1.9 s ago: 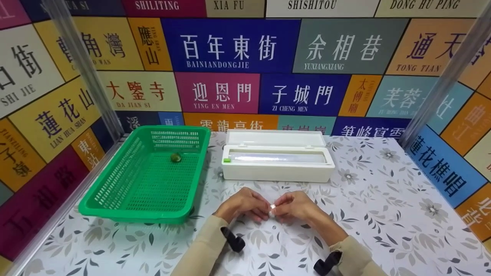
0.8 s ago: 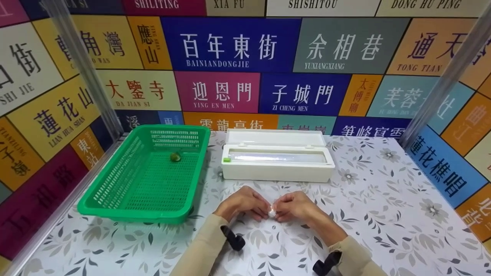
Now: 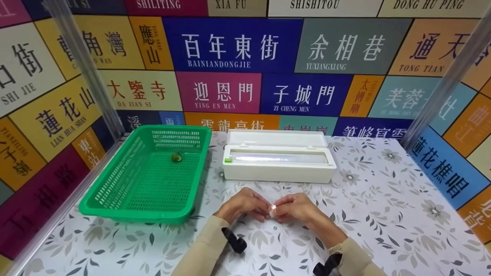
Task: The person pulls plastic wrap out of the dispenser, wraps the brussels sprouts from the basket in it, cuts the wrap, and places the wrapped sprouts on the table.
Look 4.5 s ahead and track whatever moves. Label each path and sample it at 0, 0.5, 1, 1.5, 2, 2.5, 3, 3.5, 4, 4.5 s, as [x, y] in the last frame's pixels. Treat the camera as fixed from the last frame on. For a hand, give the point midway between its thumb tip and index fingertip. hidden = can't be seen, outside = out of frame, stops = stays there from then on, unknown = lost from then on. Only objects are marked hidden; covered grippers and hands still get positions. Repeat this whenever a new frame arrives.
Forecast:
plastic-wrapped brussels sprout: [272, 210] [273, 212] [274, 211] [279, 201] [279, 200] [297, 193] [328, 190] [348, 195] [354, 200] [356, 202]
left hand: [275, 206] [275, 206] [275, 206] [281, 196] [282, 191] [299, 189] [327, 187] [348, 192] [355, 197] [356, 198]
right hand: [277, 206] [278, 204] [279, 204] [285, 193] [286, 193] [303, 188] [335, 186] [356, 190] [363, 195] [362, 197]

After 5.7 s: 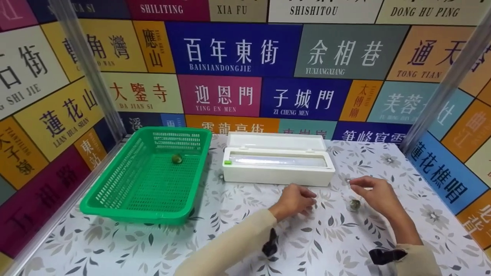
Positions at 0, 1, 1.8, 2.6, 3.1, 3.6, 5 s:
left hand: [319, 196] [246, 154] [239, 158] [238, 155] [239, 150] [239, 145] [244, 139]
right hand: [354, 180] [328, 159] [321, 164] [320, 162] [322, 156] [323, 151] [320, 144]

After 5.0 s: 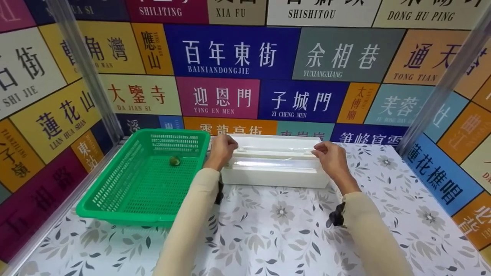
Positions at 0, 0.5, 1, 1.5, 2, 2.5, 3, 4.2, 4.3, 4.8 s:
clear plastic wrap sheet: [275, 156] [275, 154] [277, 150] [278, 142] [279, 130] [282, 124] [281, 133] [282, 171] [280, 177] [279, 189]
left hand: [242, 141] [241, 136] [240, 129] [239, 116] [238, 96] [238, 86] [237, 99] [238, 170] [236, 175] [242, 207]
right hand: [318, 146] [322, 144] [327, 137] [331, 121] [338, 100] [344, 94] [349, 109] [351, 179] [346, 186] [332, 204]

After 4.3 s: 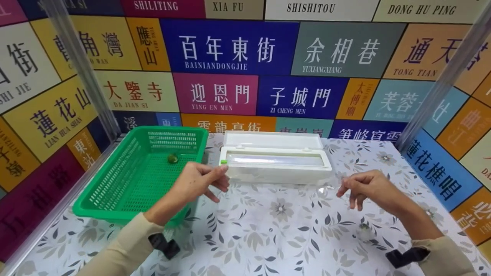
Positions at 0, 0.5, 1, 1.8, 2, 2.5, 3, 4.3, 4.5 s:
clear plastic wrap sheet: [279, 175] [277, 187] [278, 198] [275, 201] stops
left hand: [235, 173] [241, 204] [240, 224] [233, 231] [233, 232] [233, 233] [232, 233] [195, 155] [189, 144]
right hand: [345, 183] [331, 201] [328, 221] [326, 234] [327, 235] [327, 235] [326, 235] stops

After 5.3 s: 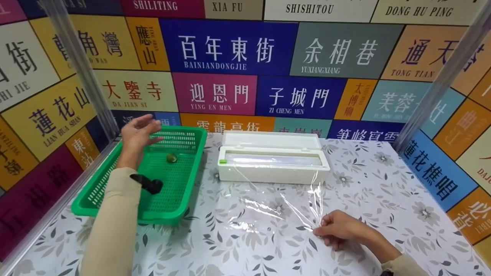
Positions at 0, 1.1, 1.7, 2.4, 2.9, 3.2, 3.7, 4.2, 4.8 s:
green brussels sprout: [172, 159] [172, 159] [173, 159] [174, 160] [175, 160] [176, 155] [178, 137] [173, 119] [204, 123]
left hand: [161, 116] [170, 142] [179, 154] [179, 158] [179, 157] [180, 150] [182, 131] [177, 114] [207, 120]

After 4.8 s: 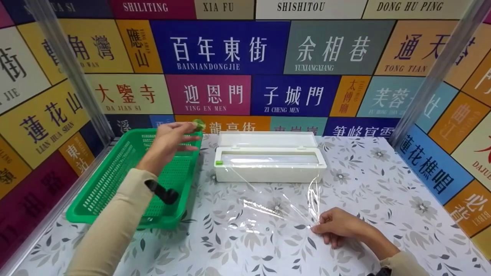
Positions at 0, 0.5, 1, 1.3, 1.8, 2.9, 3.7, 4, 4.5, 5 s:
green brussels sprout: [198, 125] [241, 152] [267, 186] [274, 200] [274, 210] [273, 216] stops
left hand: [202, 122] [242, 149] [269, 183] [277, 195] [277, 204] [274, 210] [240, 216] [234, 220] stops
right hand: [322, 227] [322, 228] [322, 227] [322, 228] [322, 227] [322, 227] [324, 214] [317, 222] stops

